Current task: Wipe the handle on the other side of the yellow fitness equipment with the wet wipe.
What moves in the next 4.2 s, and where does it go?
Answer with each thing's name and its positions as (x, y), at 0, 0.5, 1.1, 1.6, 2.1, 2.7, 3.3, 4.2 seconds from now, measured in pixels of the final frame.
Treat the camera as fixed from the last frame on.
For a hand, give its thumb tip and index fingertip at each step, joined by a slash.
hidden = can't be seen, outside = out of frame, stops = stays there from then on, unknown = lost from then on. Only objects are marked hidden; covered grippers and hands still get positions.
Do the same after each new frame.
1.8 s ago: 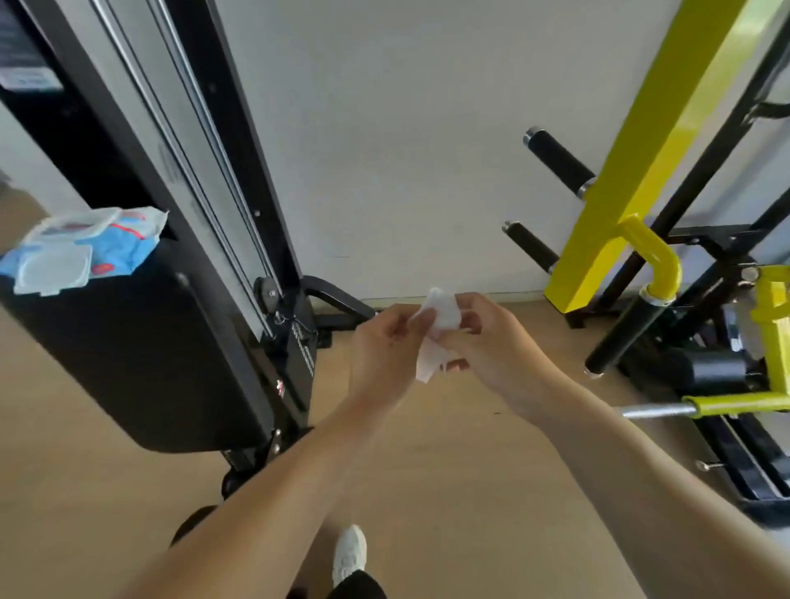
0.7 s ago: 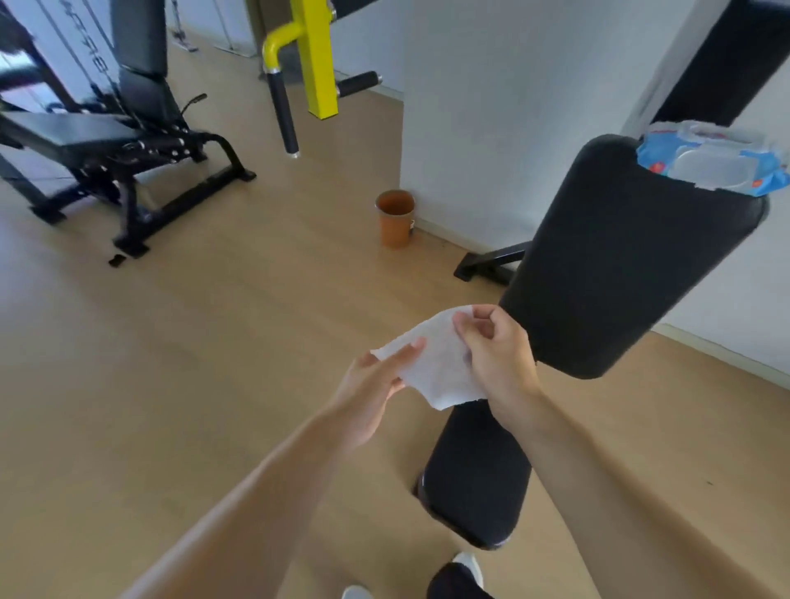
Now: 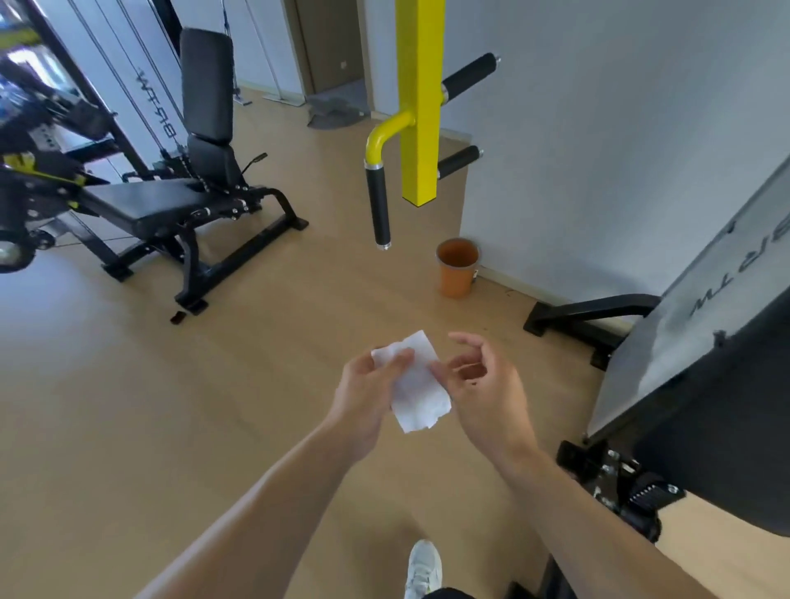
white wet wipe: (415, 383) (401, 249) (352, 187) (369, 192) (368, 181) (378, 218) (374, 188) (372, 200)
left hand: (408, 351)/(413, 359) (351, 250)/(353, 241) (357, 150)/(372, 151) (372, 160)/(393, 163) (373, 167)/(385, 169) (368, 147)/(384, 164) (360, 134)/(390, 164) (368, 145)/(391, 166)
right hand: (432, 360)/(446, 340) (410, 239)/(412, 251) (361, 174)/(370, 173) (369, 185)/(367, 180) (370, 168)/(378, 170) (380, 208)/(386, 220) (374, 173)/(391, 184) (373, 190)/(384, 204)

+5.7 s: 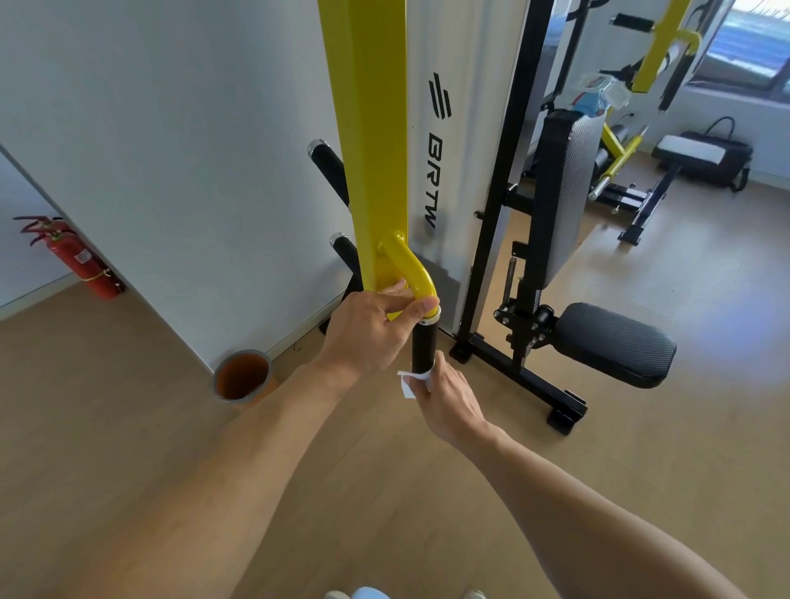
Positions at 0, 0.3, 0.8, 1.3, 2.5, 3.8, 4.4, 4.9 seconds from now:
white wet wipe: (412, 380) (422, 361) (413, 368) (378, 420) (319, 242) (351, 272) (358, 271) (351, 258)
left hand: (429, 299)/(427, 302) (434, 300)/(433, 301) (432, 296)/(433, 300) (353, 368)/(362, 370) (317, 224)/(324, 224) (337, 237)/(344, 236) (341, 235)/(354, 238) (340, 233)/(352, 235)
right hand: (408, 376)/(423, 370) (407, 356)/(422, 352) (408, 366)/(423, 363) (365, 422)/(389, 417) (325, 232)/(320, 218) (346, 269)/(371, 267) (356, 270)/(374, 270) (352, 260)/(370, 264)

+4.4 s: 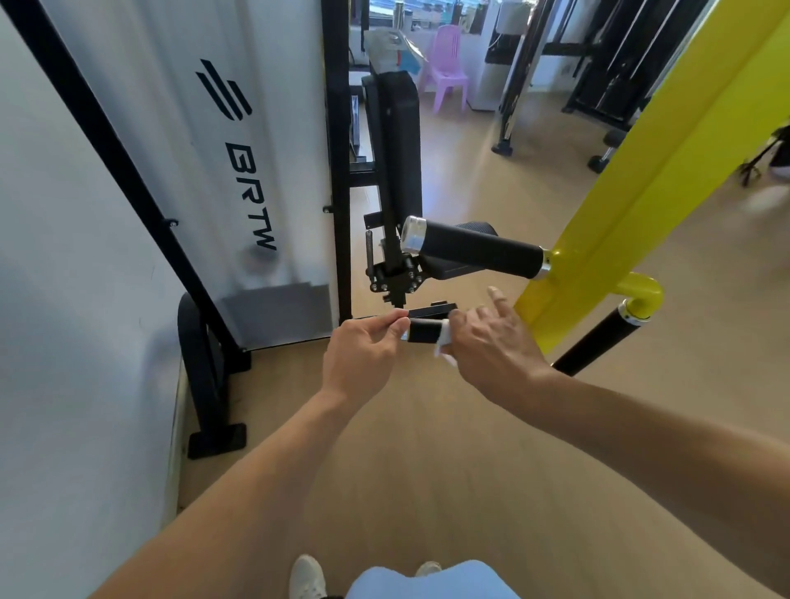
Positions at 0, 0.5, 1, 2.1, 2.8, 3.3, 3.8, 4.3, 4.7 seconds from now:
white wet wipe: (444, 338) (421, 333) (418, 332) (399, 338) (448, 346) (448, 307) (444, 262) (424, 251) (438, 243)
left hand: (405, 318)/(407, 310) (400, 317)/(401, 309) (400, 318)/(401, 309) (396, 319)/(399, 311) (419, 317)/(424, 321) (406, 271)/(412, 261) (403, 220)/(412, 209) (402, 219)/(416, 209) (403, 222)/(413, 214)
right hand: (452, 338)/(460, 324) (438, 334)/(447, 321) (434, 332)/(439, 325) (408, 336)/(417, 328) (457, 322)/(454, 337) (501, 271)/(471, 279) (433, 264)/(439, 225) (394, 272)/(424, 200) (419, 255)/(432, 225)

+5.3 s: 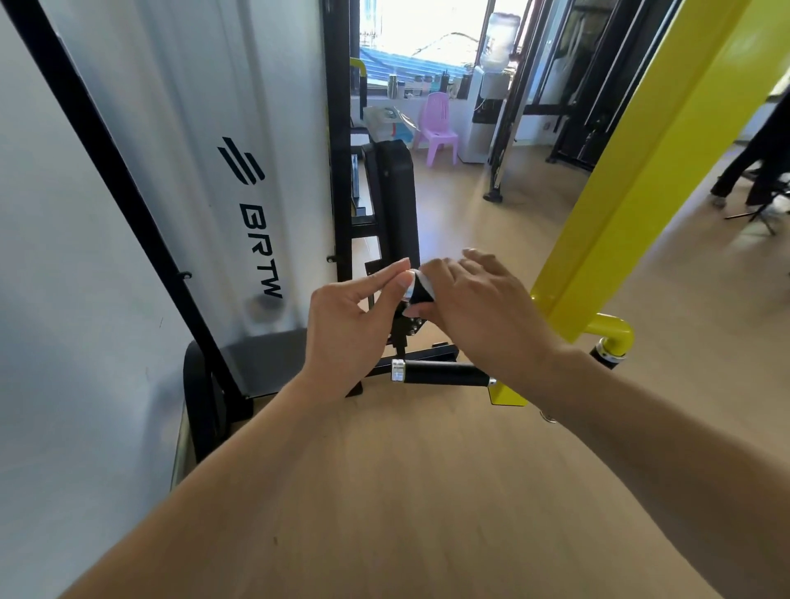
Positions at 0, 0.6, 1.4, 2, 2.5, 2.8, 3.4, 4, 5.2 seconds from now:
white wet wipe: (425, 283) (423, 296) (471, 304) (489, 306) (437, 302) (448, 306) (421, 299) (434, 304) (418, 309)
left hand: (405, 274)/(404, 257) (407, 277)/(407, 256) (405, 276)/(405, 265) (410, 275)/(409, 264) (408, 275)/(412, 266) (411, 275)/(417, 265) (410, 281)/(418, 268) (420, 285)/(423, 275) (411, 282)/(418, 275)
right hand: (410, 308)/(440, 288) (410, 304)/(431, 283) (469, 319)/(495, 304) (499, 318)/(515, 299) (434, 314)/(430, 283) (439, 316)/(463, 298) (404, 311)/(427, 298) (427, 320)/(444, 296) (436, 316)/(441, 291)

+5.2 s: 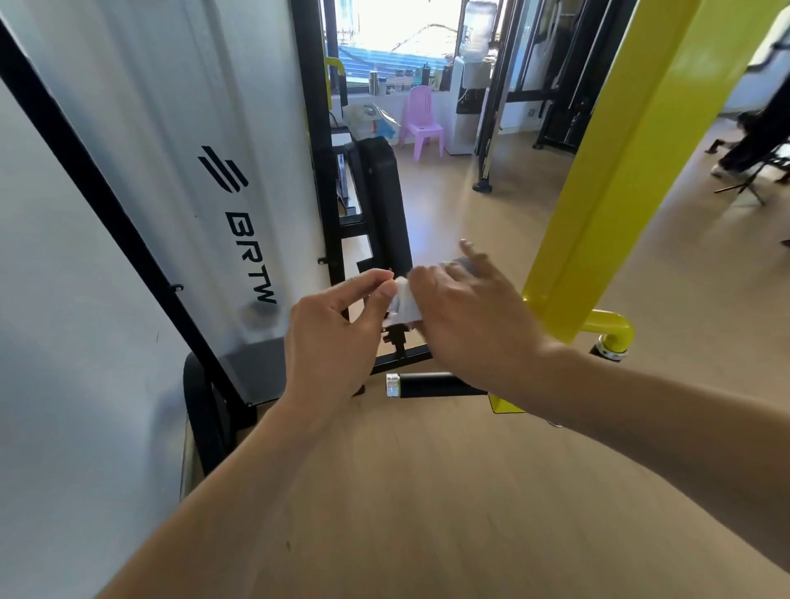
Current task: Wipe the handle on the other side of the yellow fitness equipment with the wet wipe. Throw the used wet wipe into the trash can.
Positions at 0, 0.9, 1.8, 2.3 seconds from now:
white wet wipe: (405, 305) (466, 326) (226, 556) outside
left hand: (394, 279)/(401, 271) (390, 282)/(390, 268) (175, 576)/(191, 559) outside
right hand: (423, 311)/(427, 285) (503, 321)/(480, 306) (238, 502)/(227, 539) outside

